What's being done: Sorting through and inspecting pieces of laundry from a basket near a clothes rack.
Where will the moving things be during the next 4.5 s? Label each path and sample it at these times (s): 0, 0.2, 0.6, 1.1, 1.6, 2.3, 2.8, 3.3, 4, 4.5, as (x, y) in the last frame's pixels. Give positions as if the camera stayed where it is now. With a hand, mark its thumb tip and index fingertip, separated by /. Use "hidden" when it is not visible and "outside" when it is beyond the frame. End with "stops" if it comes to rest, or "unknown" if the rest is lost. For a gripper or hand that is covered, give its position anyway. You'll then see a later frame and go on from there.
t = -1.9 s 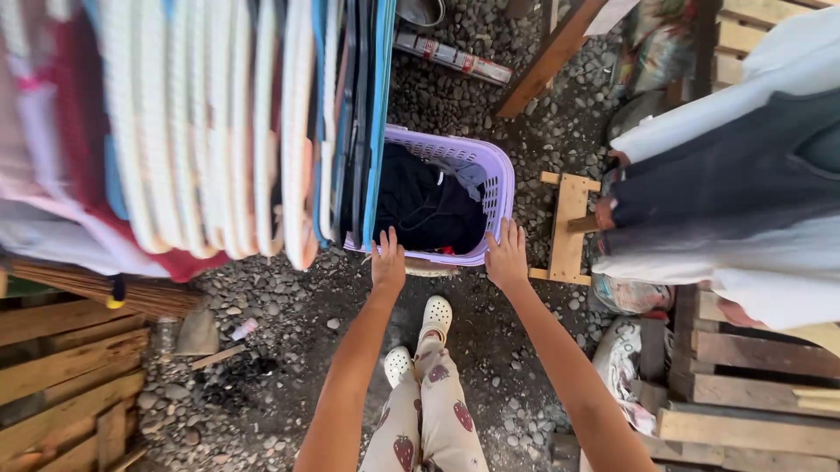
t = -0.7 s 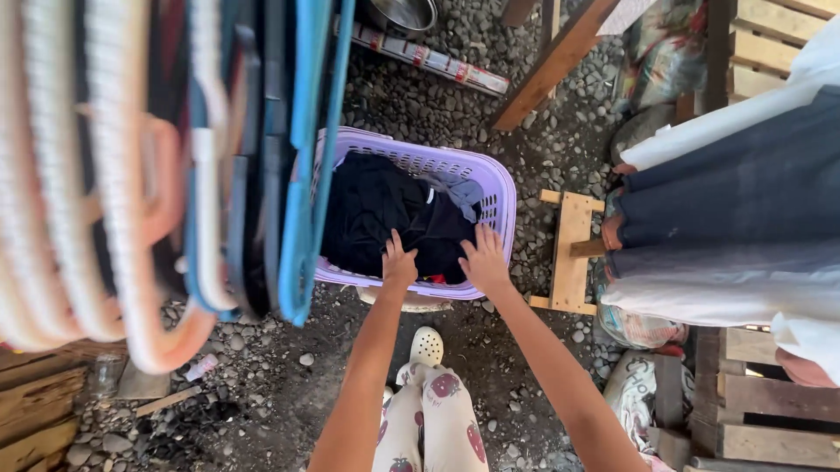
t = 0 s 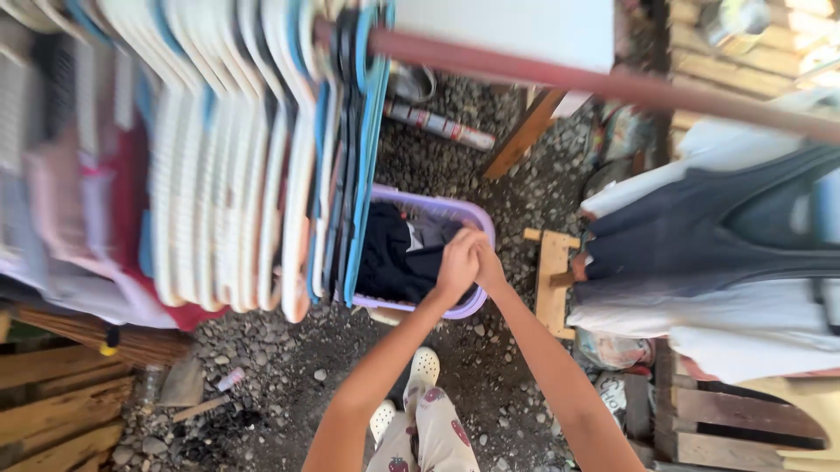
black shorts: (430, 262) (423, 275) (432, 278) (389, 351) (421, 313) (390, 350) (467, 264) (464, 288) (375, 334) (409, 295)
left hand: (469, 245)/(482, 237) (471, 246)/(482, 242) (451, 238)/(449, 208) (416, 304)/(407, 288) (359, 280)/(349, 275) (447, 272)/(437, 254) (413, 261)/(393, 256) (391, 272)/(389, 259) (412, 269)/(409, 272) (306, 256)/(311, 256)
right hand: (458, 255)/(462, 232) (458, 250)/(461, 239) (445, 241)/(451, 251) (451, 253)/(472, 270) (544, 246)/(546, 260) (412, 246)/(438, 252) (551, 241)/(576, 229) (563, 237)/(580, 235) (418, 276)/(414, 270) (536, 218)/(526, 220)

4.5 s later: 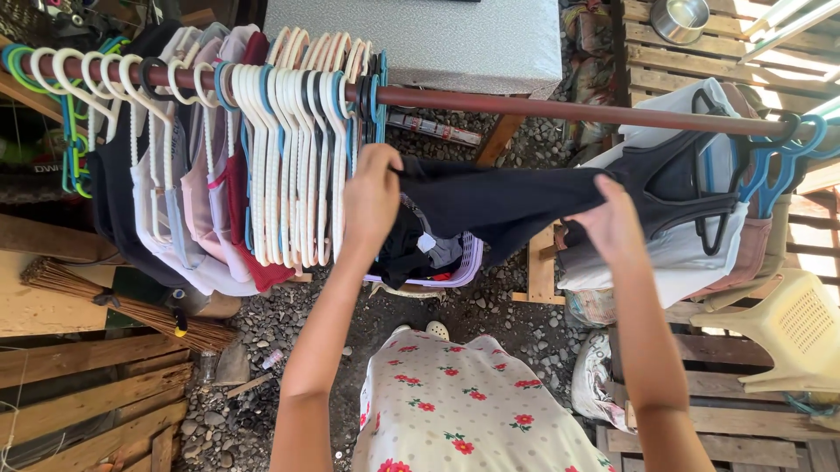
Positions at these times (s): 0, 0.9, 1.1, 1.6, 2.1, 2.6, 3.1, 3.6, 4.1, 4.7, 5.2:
black shorts: (492, 206) (505, 210) (499, 218) (487, 213) (481, 204) (500, 217) (492, 215) (481, 229) (490, 214) (457, 279) (449, 282)
left hand: (389, 173)/(397, 169) (407, 217)/(417, 229) (406, 230)/(426, 237) (391, 216)/(401, 188) (372, 199)/(345, 181) (342, 168)/(342, 170) (509, 229)/(526, 184) (447, 187)/(457, 176) (495, 245)/(472, 147) (500, 266)/(505, 247) (506, 254)/(477, 260)
right hand: (605, 175)/(594, 177) (638, 181)/(637, 180) (632, 174)/(629, 184) (580, 195)/(597, 196) (649, 220)/(626, 220) (675, 186)/(684, 163) (498, 200)/(522, 196) (549, 178)/(545, 165) (474, 213)/(494, 184) (472, 203)/(472, 211) (481, 188)/(501, 214)

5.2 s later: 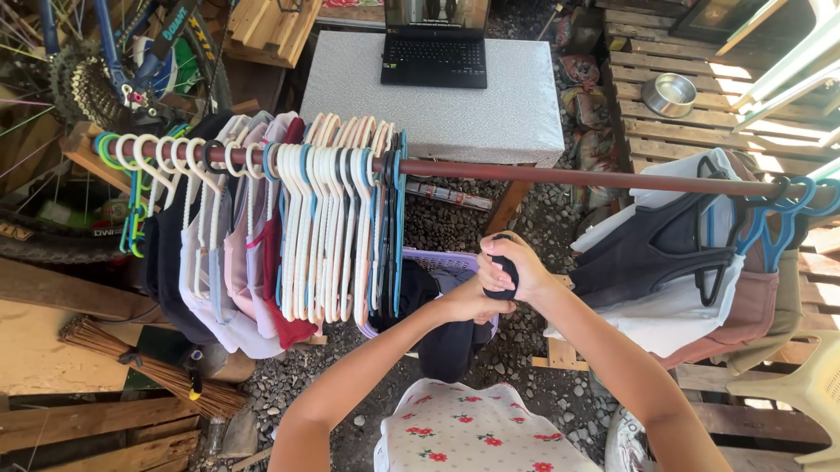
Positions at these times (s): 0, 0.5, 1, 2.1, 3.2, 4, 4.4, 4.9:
black shorts: (459, 334) (471, 305) (479, 311) (494, 285) (488, 303) (519, 304) (497, 286) (488, 280)
left hand: (513, 307)/(485, 313) (503, 278)/(477, 282) (507, 267)/(476, 273) (506, 344)/(502, 345) (514, 283)/(497, 307) (510, 347)/(502, 315) (520, 348)/(499, 355) (503, 341)/(498, 338)
right hand: (485, 244)/(505, 268) (496, 311)/(468, 291) (461, 304)/(475, 320) (488, 262)/(494, 290) (463, 338)/(461, 313) (481, 320)/(484, 300) (497, 283)/(508, 310) (476, 280)/(490, 306)

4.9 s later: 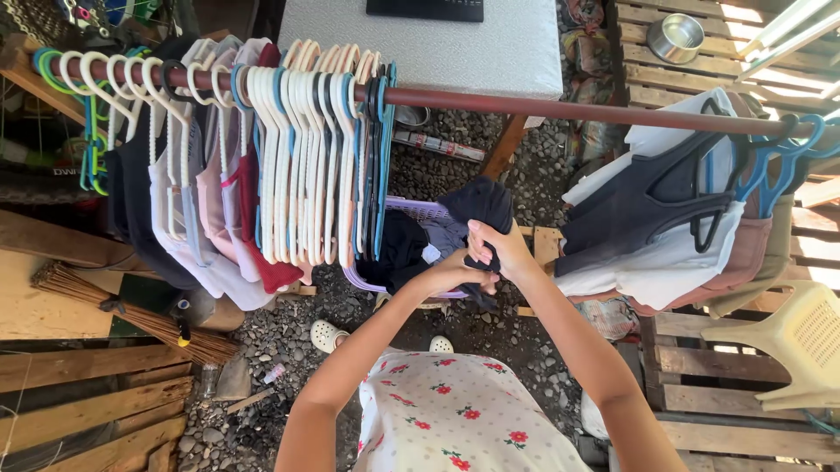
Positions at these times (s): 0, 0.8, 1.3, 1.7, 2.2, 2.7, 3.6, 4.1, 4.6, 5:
black shorts: (483, 223) (487, 233) (504, 232) (489, 241) (503, 248) (486, 258) (484, 267) (487, 259) (487, 254) (509, 233)
left hand: (496, 284)/(491, 282) (512, 280)/(508, 278) (460, 251)/(489, 253) (471, 245)/(483, 265) (456, 229)/(502, 243) (501, 222)/(501, 221) (502, 214)/(496, 232) (515, 212)/(511, 225) (508, 208)/(513, 220) (550, 245)/(552, 235)
right hand: (470, 222)/(484, 250) (477, 233)/(493, 259) (499, 221)/(507, 248) (466, 246)/(485, 274) (486, 238)/(501, 264) (476, 297)/(498, 264) (474, 305)/(474, 302) (475, 299)/(478, 278) (466, 281)/(495, 305) (486, 268)/(498, 284)

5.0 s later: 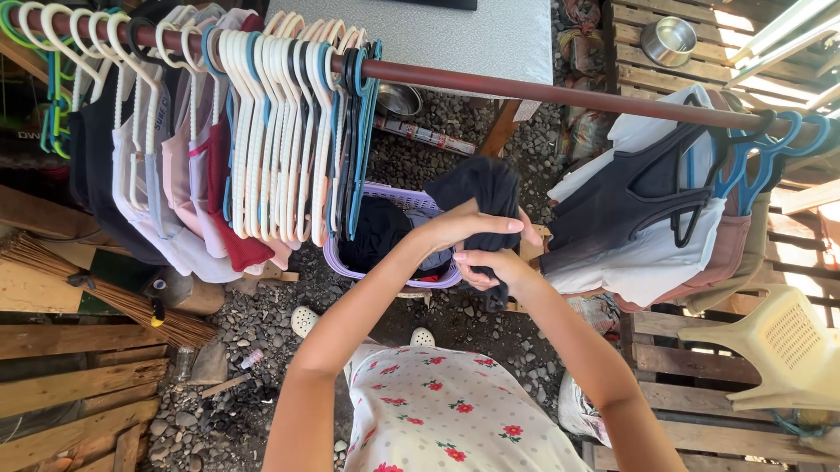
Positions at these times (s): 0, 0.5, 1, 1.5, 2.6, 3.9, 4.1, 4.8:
black shorts: (486, 216) (475, 214) (486, 229) (481, 252) (484, 260) (500, 238) (499, 231) (495, 262)
left hand: (524, 227)/(527, 219) (515, 197)/(492, 218) (516, 184)/(503, 206) (495, 238)/(495, 248) (483, 213)/(533, 225) (478, 274)/(483, 284) (488, 293)/(503, 286) (518, 236)/(526, 208)
right hand: (463, 252)/(474, 269) (466, 267)/(482, 277) (475, 253)/(483, 269) (542, 220)/(475, 226) (468, 278)/(490, 290) (500, 208)/(516, 246) (494, 220)/(507, 248) (533, 234)/(494, 268)

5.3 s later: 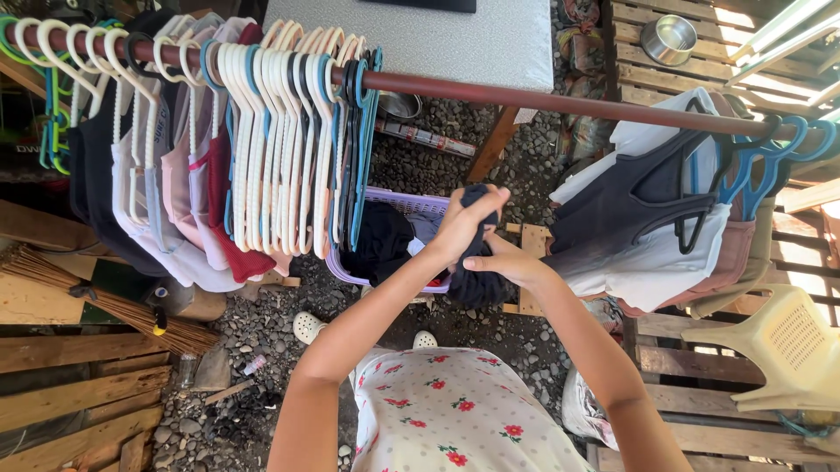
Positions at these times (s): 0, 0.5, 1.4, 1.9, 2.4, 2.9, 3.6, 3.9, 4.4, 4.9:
black shorts: (478, 256) (452, 224) (472, 249) (473, 246) (481, 269) (482, 274) (473, 263) (469, 276) (474, 236) (480, 244)
left hand: (505, 191)/(498, 211) (470, 189)/(490, 167) (479, 222)/(480, 217) (454, 206)/(467, 198) (454, 218)/(456, 205) (458, 218)/(459, 219) (466, 223)/(454, 237) (480, 232)/(468, 248) (424, 204)/(427, 202) (387, 236)/(398, 233)
right hand: (458, 267)/(461, 225) (482, 215)/(479, 199) (489, 221)/(484, 203) (488, 245)/(490, 243) (496, 233)/(494, 240) (494, 243)/(491, 249) (500, 221)/(496, 228) (481, 234)/(479, 243) (528, 208)/(522, 204) (596, 227)/(578, 216)

